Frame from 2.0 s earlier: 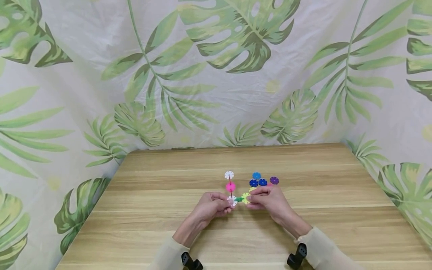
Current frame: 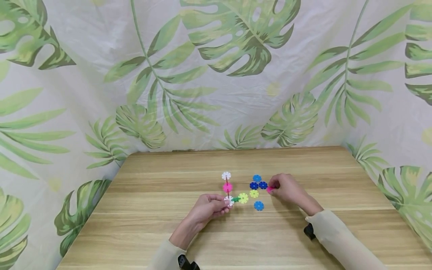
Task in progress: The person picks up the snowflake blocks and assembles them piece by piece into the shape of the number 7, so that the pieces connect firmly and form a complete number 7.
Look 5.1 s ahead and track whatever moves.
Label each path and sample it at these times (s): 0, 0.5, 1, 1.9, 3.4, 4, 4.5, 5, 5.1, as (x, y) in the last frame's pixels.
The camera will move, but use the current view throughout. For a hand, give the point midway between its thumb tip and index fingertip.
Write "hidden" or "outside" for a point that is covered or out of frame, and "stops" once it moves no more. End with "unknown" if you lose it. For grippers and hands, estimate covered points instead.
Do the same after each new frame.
multicolored snowflake block assembly: (229, 200) (230, 200) (231, 200) (232, 198) (230, 200) (228, 191) (224, 187) (219, 185) (219, 185)
pink snowflake block: (270, 190) (272, 191) (268, 195) (257, 195) (251, 197) (248, 190) (244, 195) (239, 194) (238, 194)
left hand: (222, 201) (221, 201) (223, 201) (224, 199) (223, 201) (227, 196) (229, 194) (224, 192) (223, 191)
right hand: (260, 190) (261, 191) (260, 194) (250, 194) (243, 198) (241, 192) (236, 195) (264, 177) (266, 177)

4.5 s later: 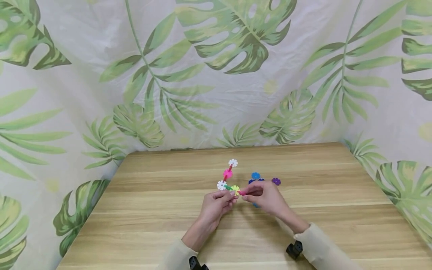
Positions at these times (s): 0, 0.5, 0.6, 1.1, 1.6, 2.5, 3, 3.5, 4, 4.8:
pink snowflake block: (242, 193) (237, 192) (237, 192) (237, 192) (236, 191) (235, 190) (235, 190) (237, 193) (236, 195) (233, 192)
purple snowflake block: (276, 181) (276, 181) (276, 181) (275, 181) (276, 182) (255, 192) (246, 196) (244, 197) (242, 199) (238, 195)
right hand: (235, 193) (263, 175) (264, 175) (267, 182) (268, 183) (248, 191) (240, 195) (238, 196) (236, 197) (233, 194)

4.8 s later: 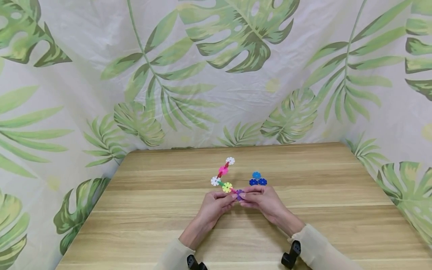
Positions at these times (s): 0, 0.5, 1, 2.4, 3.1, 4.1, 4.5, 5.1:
light blue snowflake block: (258, 203) (258, 203) (258, 203) (248, 191) (245, 189) (244, 191) stops
right hand: (234, 193) (238, 187) (249, 196) (242, 191) (239, 191) (236, 193) (249, 186) (252, 181)

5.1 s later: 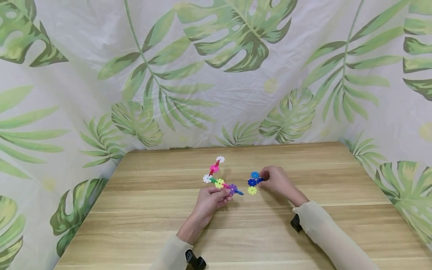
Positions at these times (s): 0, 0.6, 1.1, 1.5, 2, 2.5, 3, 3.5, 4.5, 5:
dark blue snowflake block: (260, 180) (261, 180) (261, 183) (263, 185) (259, 192) (253, 195) (249, 197) (245, 196) (244, 193) (241, 194)
right hand: (250, 181) (252, 181) (252, 182) (254, 186) (250, 189) (246, 193) (243, 194) (240, 194) (239, 191) (235, 193)

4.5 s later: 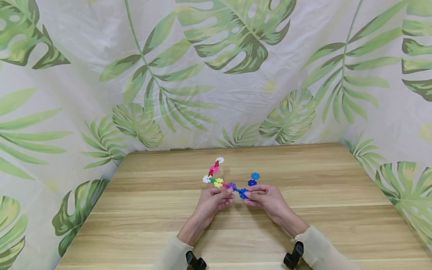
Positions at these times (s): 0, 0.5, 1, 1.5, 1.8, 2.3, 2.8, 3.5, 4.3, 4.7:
light blue snowflake block: (255, 176) (255, 176) (255, 176) (255, 176) (255, 175) (254, 176) (255, 175) (250, 192) (246, 194) (244, 193)
right hand: (239, 192) (235, 193) (234, 194) (249, 174) (247, 174) (248, 175) (249, 175) (244, 195) (240, 197) (238, 196)

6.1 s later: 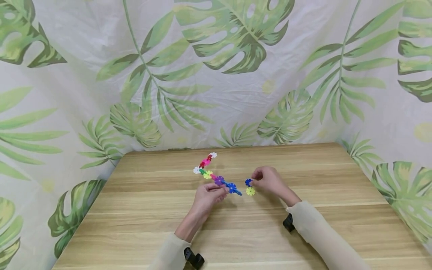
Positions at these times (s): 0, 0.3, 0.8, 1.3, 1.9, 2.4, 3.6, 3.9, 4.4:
dark blue snowflake block: (248, 182) (248, 182) (249, 182) (249, 182) (247, 186) (245, 196) (243, 196) (242, 196) (240, 193)
right hand: (243, 181) (241, 181) (242, 183) (243, 186) (241, 185) (239, 194) (237, 194) (236, 194) (233, 191)

